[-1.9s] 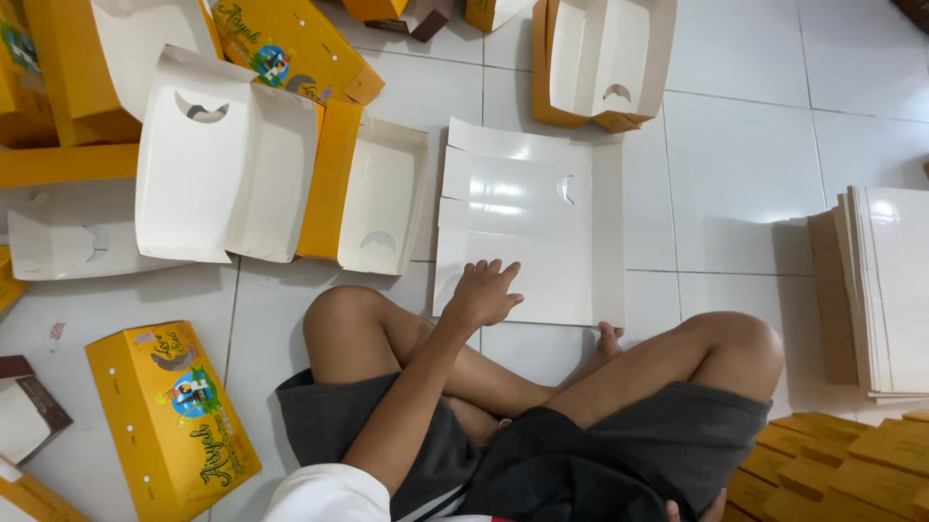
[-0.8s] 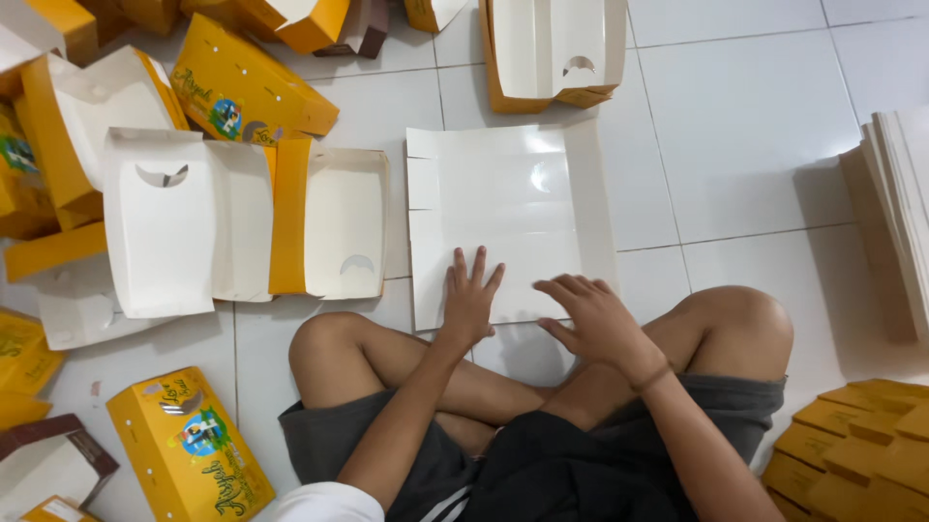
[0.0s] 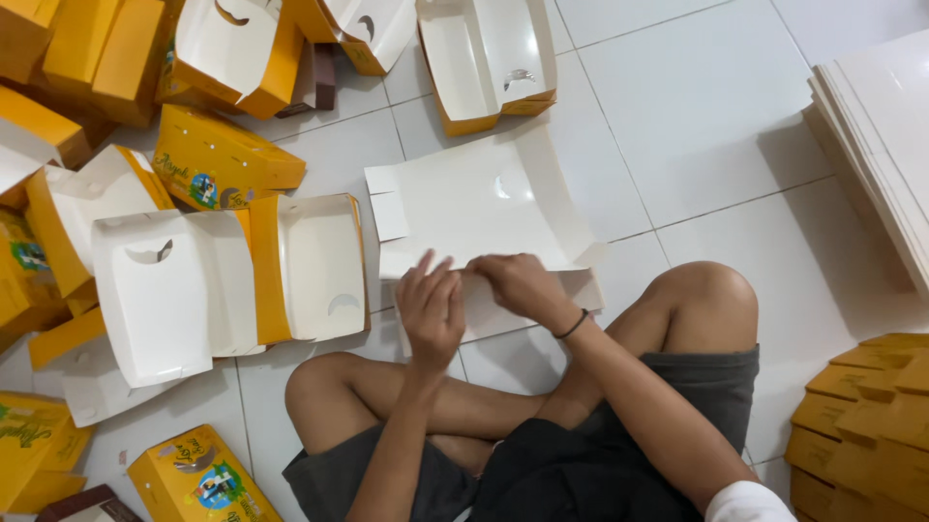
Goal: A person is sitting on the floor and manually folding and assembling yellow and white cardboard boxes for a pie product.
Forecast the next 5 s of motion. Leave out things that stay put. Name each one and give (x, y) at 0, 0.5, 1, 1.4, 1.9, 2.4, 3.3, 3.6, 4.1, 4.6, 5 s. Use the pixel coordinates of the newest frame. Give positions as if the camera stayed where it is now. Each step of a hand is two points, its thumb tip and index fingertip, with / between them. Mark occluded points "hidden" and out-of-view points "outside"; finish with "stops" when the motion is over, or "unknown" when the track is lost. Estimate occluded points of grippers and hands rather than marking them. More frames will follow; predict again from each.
yellow and white cardboard pie box: (482, 210) (483, 216) (530, 211) (532, 210) (544, 217) (551, 214) (539, 202) (520, 205) (525, 216) (557, 206) (565, 247)
left hand: (459, 289)/(463, 284) (439, 298)/(423, 261) (446, 317)/(449, 307) (468, 304)/(476, 290) (486, 291)/(483, 299) (469, 292)/(473, 295) (495, 297)/(510, 287) (478, 281)/(469, 282) (469, 292)/(474, 292) (497, 299)/(496, 296) (455, 285)/(454, 303)
right hand: (486, 275)/(472, 281) (470, 306)/(453, 300) (452, 329)/(447, 328) (489, 283)/(490, 291) (502, 278)/(502, 290) (501, 272)/(501, 286) (491, 278)/(492, 277) (482, 300)/(477, 308) (480, 320)/(480, 323) (507, 249)/(500, 237) (498, 285)/(488, 276)

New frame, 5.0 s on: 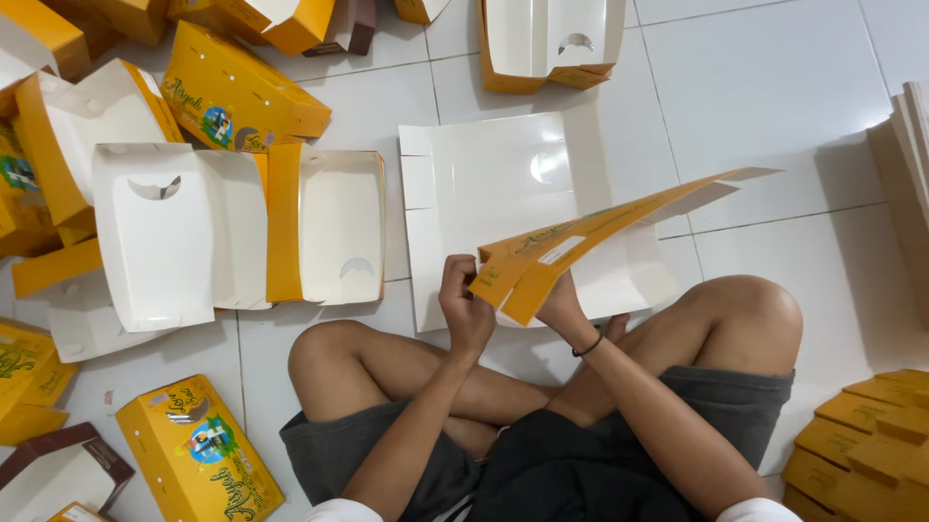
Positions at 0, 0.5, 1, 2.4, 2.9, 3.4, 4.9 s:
yellow and white cardboard pie box: (602, 244) (579, 241) (602, 207) (590, 244) (574, 234) (558, 235) (451, 182)
left hand: (490, 272)/(486, 291) (485, 278)/(481, 267) (517, 281)/(521, 264) (489, 265)/(486, 280) (510, 273)/(493, 239) (443, 256)/(422, 219) (473, 275)/(464, 247)
right hand: (531, 276)/(520, 264) (507, 279)/(508, 264) (500, 263)/(512, 248) (497, 273)/(499, 262) (501, 271)/(491, 237) (646, 199)/(648, 191) (492, 286)/(467, 270)

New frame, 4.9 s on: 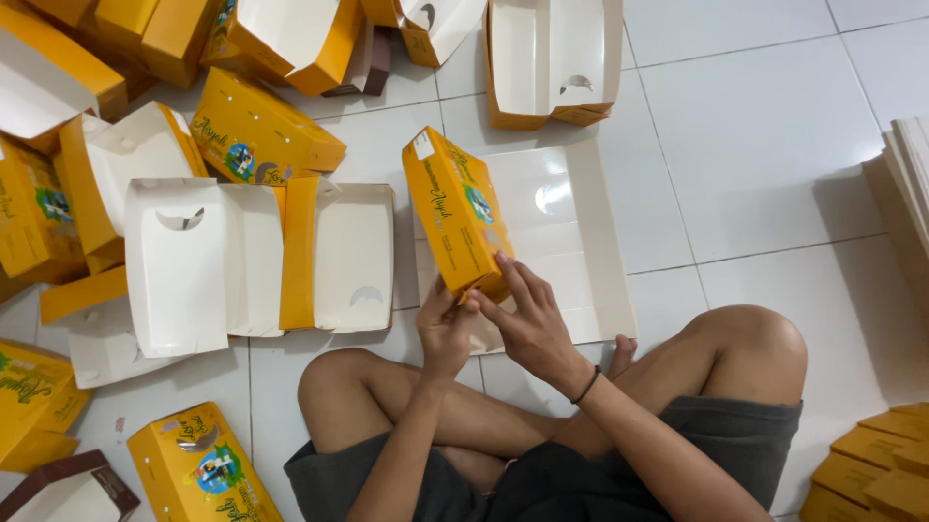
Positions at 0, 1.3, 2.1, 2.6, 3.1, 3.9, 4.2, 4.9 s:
yellow and white cardboard pie box: (457, 215) (432, 279) (449, 247) (432, 292) (430, 300) (431, 290) (435, 283) (545, 260)
left hand: (478, 304)/(470, 277) (517, 309)/(515, 292) (526, 327)/(514, 270) (497, 289)/(507, 286) (475, 293)/(478, 284) (497, 280)/(488, 257) (497, 286)/(485, 259) (473, 300)/(398, 259)
right hand: (496, 314)/(472, 299) (519, 301)/(519, 301) (534, 287)/(549, 256) (519, 292)/(532, 291) (500, 311)/(502, 301) (514, 294)/(510, 295) (516, 296)/(516, 288) (558, 319)/(585, 252)

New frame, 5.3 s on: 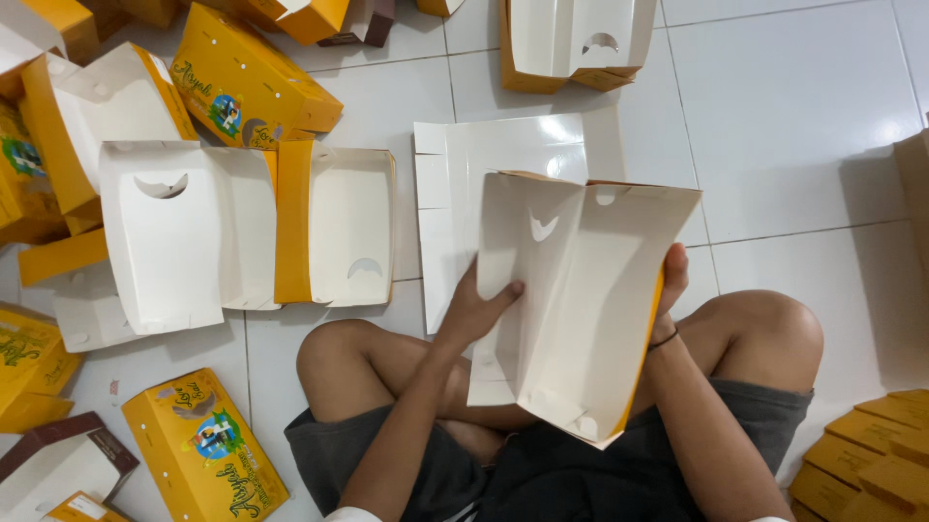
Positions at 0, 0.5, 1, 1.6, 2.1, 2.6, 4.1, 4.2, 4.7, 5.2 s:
yellow and white cardboard pie box: (573, 302) (495, 261) (519, 261) outside (554, 6) (585, 40) stops
yellow and white cardboard pie box: (508, 157) (508, 157) (508, 157) (508, 157) (508, 157) (508, 157) (540, 164) (546, 161) (562, 170) (584, 172)
left hand: (528, 295)/(499, 254) (458, 262)/(483, 249) (468, 258)/(487, 259) (408, 240)/(412, 224) (484, 271)/(479, 253) (487, 272)/(477, 252) (490, 263)/(495, 250) (490, 263)/(491, 255) (497, 270)/(495, 280) (498, 271)/(505, 260)
right hand: (689, 245)/(623, 223) (579, 282)/(604, 213) (558, 278)/(539, 268) (651, 35)/outside (537, 108)/(537, 80) (480, 195)/(469, 165) (509, 267)/(506, 273) (522, 252)/(522, 261) (525, 260)/(524, 270) (493, 269)/(502, 249)

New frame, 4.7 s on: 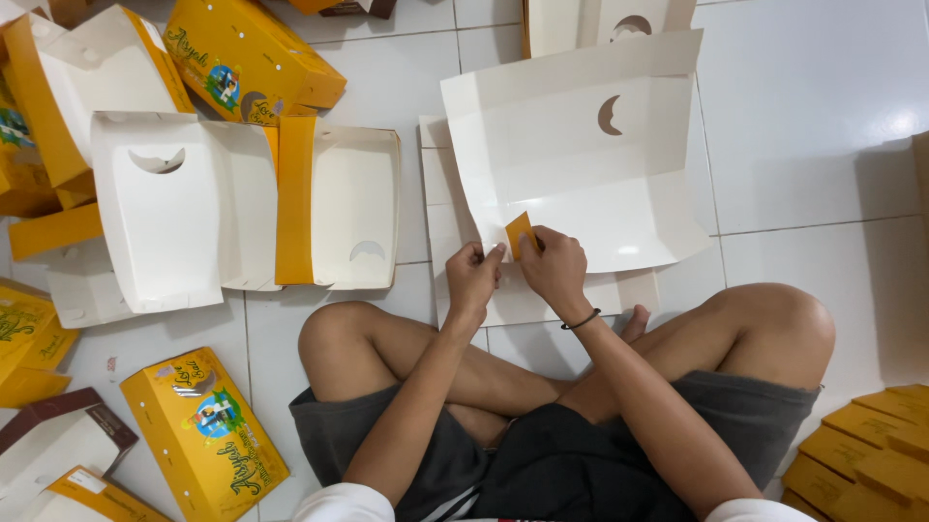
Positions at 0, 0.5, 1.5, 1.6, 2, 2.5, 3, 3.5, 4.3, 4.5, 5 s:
yellow and white cardboard pie box: (578, 157) (602, 157) (610, 170) (614, 172) (607, 166) (603, 177) (595, 192) (605, 258) (629, 276) (608, 228) (568, 211)
left hand: (502, 256)/(500, 267) (505, 259)/(511, 248) (496, 247)/(504, 245) (496, 246)/(504, 246) (523, 262)/(504, 253) (511, 254)/(523, 251) (509, 255)/(511, 261) (492, 252)/(472, 270) (501, 256)/(507, 245) (515, 269)/(526, 247) (452, 249)/(455, 233)
right hand: (532, 247)/(529, 256) (499, 257)/(509, 236) (500, 255)/(505, 239) (500, 254)/(505, 239) (500, 252)/(500, 246) (510, 245)/(511, 230) (491, 256)/(528, 202) (516, 266)/(527, 268) (540, 260)/(541, 250) (532, 256)/(531, 242) (481, 272)/(484, 276)

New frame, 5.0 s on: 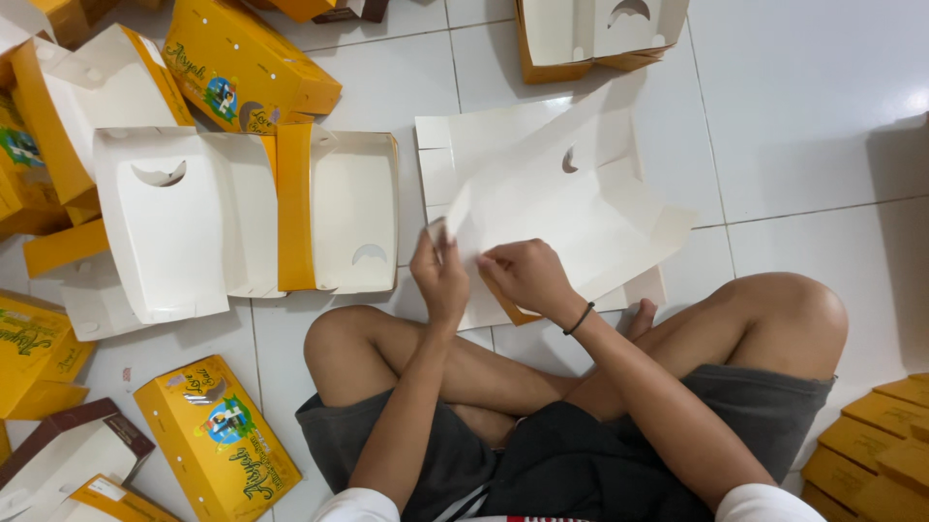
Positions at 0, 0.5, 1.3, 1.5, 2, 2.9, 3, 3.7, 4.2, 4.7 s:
yellow and white cardboard pie box: (566, 203) (582, 219) (558, 205) (532, 208) (495, 158) (441, 172) (439, 174) (432, 148) (405, 165) (428, 166)
left hand: (451, 246)/(453, 230) (481, 247)/(469, 270) (507, 253)/(483, 217) (451, 240)/(408, 204) (425, 267)/(422, 212) (500, 268)/(501, 264) (505, 265)/(501, 254) (385, 235)/(390, 227) (433, 246)/(414, 214) (491, 250)/(477, 228)
right hand: (482, 268)/(485, 272) (493, 248)/(505, 240) (500, 253)/(491, 215) (580, 194)/(592, 152) (596, 202)/(606, 203) (502, 269)/(507, 264) (497, 272)/(501, 264) (496, 267)/(500, 229) (509, 252)/(494, 253) (501, 246)/(505, 243)

